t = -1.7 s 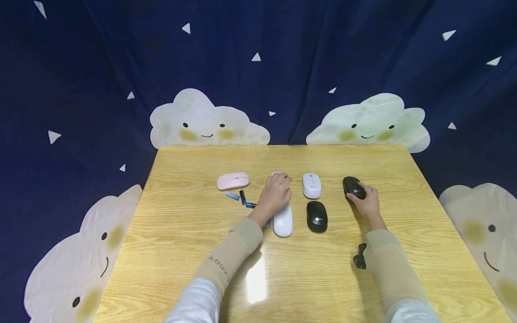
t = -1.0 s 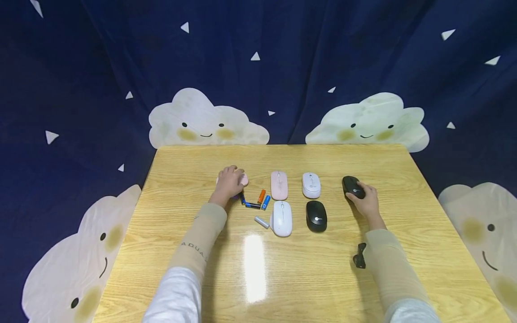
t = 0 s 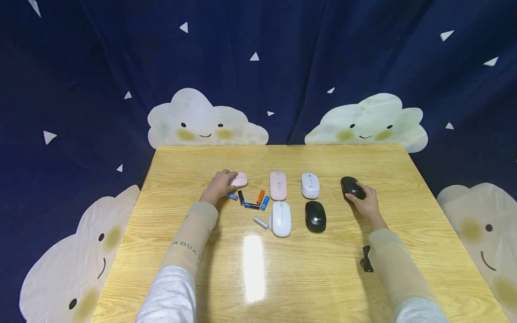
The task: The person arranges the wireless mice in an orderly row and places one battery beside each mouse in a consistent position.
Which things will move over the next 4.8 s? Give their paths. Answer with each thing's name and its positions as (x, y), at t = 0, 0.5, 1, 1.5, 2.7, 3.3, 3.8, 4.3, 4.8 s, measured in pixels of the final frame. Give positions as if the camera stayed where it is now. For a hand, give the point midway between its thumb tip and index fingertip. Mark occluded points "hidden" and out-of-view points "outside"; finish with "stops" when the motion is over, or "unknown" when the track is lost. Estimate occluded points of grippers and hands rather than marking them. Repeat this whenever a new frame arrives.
pale pink wireless mouse: (233, 180) (233, 180) (241, 176) (265, 181) (323, 211) (335, 236) (333, 246) stops
left hand: (240, 180) (239, 179) (247, 175) (270, 182) (328, 213) (339, 236) (337, 248) stops

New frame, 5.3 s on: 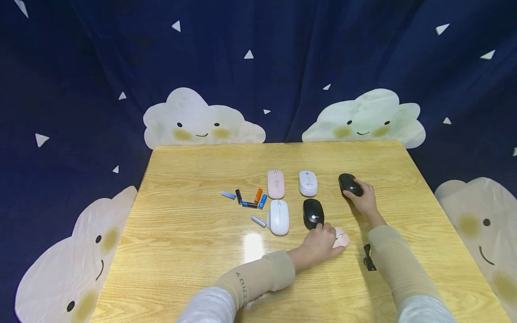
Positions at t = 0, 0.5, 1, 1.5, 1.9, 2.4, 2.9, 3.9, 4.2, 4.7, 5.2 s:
pale pink wireless mouse: (331, 242) (331, 244) (331, 244) (331, 244) (331, 244) (331, 244) (329, 243) (344, 232) (353, 225) (356, 220) (356, 220)
left hand: (338, 240) (313, 214) (286, 210) stops

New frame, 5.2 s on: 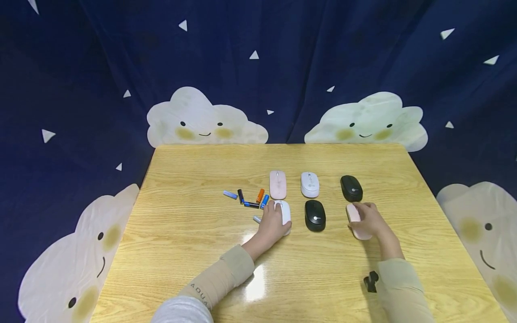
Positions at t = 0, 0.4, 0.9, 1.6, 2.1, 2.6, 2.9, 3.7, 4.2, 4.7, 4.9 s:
light blue battery: (230, 195) (230, 195) (230, 195) (230, 195) (233, 197) hidden hidden (256, 184) (283, 179) (293, 180) hidden
left hand: (286, 213) (286, 213) (270, 196) (235, 197) (237, 198) (239, 197) (239, 197) (257, 186) (284, 180) (294, 185) (294, 185)

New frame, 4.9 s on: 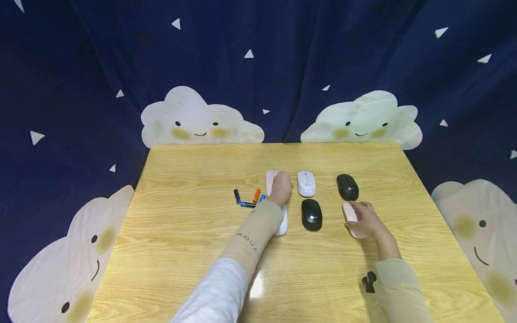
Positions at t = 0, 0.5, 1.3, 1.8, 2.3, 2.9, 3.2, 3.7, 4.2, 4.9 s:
left hand: (291, 184) (294, 181) (297, 186) (296, 187) (296, 184) (287, 183) (264, 183) (242, 188) (241, 192) (241, 192)

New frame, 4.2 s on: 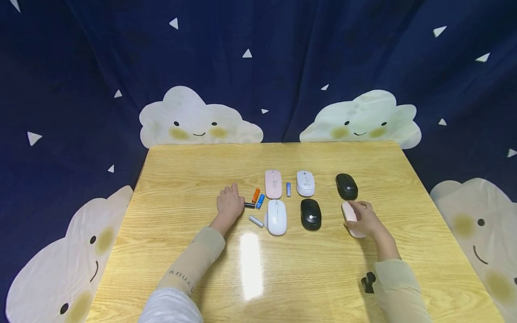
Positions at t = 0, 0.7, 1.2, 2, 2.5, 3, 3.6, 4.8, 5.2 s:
left hand: (240, 192) (240, 192) (241, 191) (278, 177) (300, 175) (312, 179) (319, 181) (326, 183) (325, 183)

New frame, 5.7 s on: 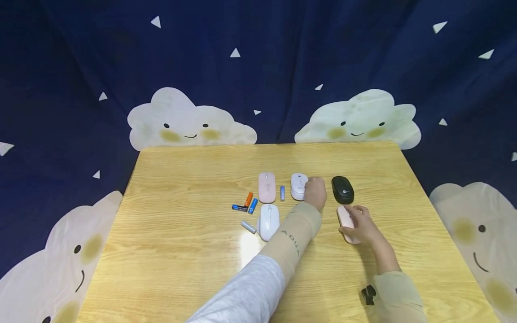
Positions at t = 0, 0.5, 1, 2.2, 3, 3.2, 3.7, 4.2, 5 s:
left hand: (320, 186) (322, 189) (323, 190) (327, 181) (276, 191) (259, 196) (242, 208) (243, 210) (244, 212)

